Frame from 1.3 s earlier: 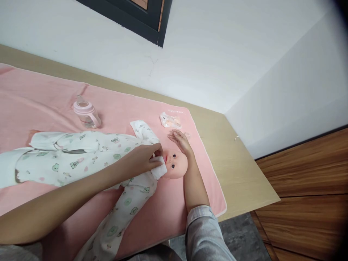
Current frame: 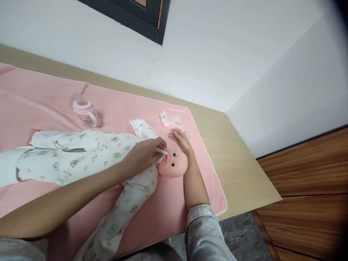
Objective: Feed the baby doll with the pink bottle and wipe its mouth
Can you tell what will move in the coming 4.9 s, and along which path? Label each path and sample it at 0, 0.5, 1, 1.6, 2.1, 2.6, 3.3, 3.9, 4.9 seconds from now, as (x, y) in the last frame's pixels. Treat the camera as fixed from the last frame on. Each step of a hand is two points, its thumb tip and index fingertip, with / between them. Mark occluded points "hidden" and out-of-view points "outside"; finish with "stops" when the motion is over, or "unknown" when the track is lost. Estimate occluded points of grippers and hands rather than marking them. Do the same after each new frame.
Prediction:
white wipe: (162, 154) (162, 151) (163, 160) (164, 155) (159, 161) (160, 162) (161, 155) stops
left hand: (158, 153)/(163, 150) (159, 152)/(165, 147) (164, 158)/(167, 154) (165, 153)/(166, 147) (161, 157)/(162, 153) (158, 159)/(161, 155) (159, 154)/(161, 151) (159, 150)/(162, 149) (161, 152)/(166, 147)

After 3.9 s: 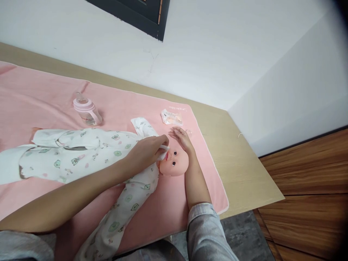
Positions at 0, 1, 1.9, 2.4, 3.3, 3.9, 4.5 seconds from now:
white wipe: (164, 151) (164, 153) (144, 133) (146, 133) (145, 135) (181, 126) (171, 116)
left hand: (160, 149)/(163, 148) (162, 150)/(167, 145) (149, 134)/(147, 129) (152, 135)/(151, 134) (151, 133)/(152, 135) (83, 111)/(68, 89) (89, 118)/(85, 103)
right hand: (175, 130)/(173, 128) (175, 130)/(174, 129) (176, 129)/(175, 126) (158, 136)/(153, 134) (154, 140)/(155, 138) (185, 121)/(185, 116) (185, 119)/(182, 116)

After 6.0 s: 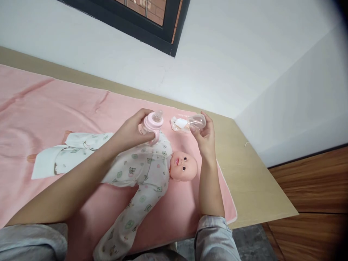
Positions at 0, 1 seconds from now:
pink baby bottle: (152, 126) (167, 137)
clear bottle cap: (198, 122) (179, 131)
left hand: (153, 134)/(156, 117) (171, 150)/(170, 121)
right hand: (192, 128)/(201, 112) (163, 146)/(188, 112)

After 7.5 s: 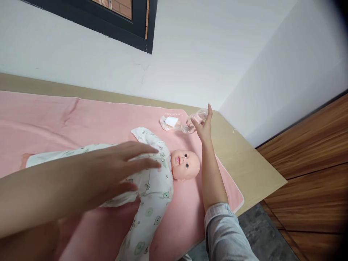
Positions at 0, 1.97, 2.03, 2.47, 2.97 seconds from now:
pink baby bottle: (192, 123) (96, 127) stops
clear bottle cap: (202, 115) (192, 135) (192, 135) hidden hidden
left hand: (148, 174)/(159, 169) (99, 133)/(92, 119) (98, 133)/(93, 119) unknown
right hand: (193, 118)/(209, 105) (186, 135)/(198, 128) (187, 134)/(198, 128) (190, 132)/(199, 129) (193, 130)/(200, 129)

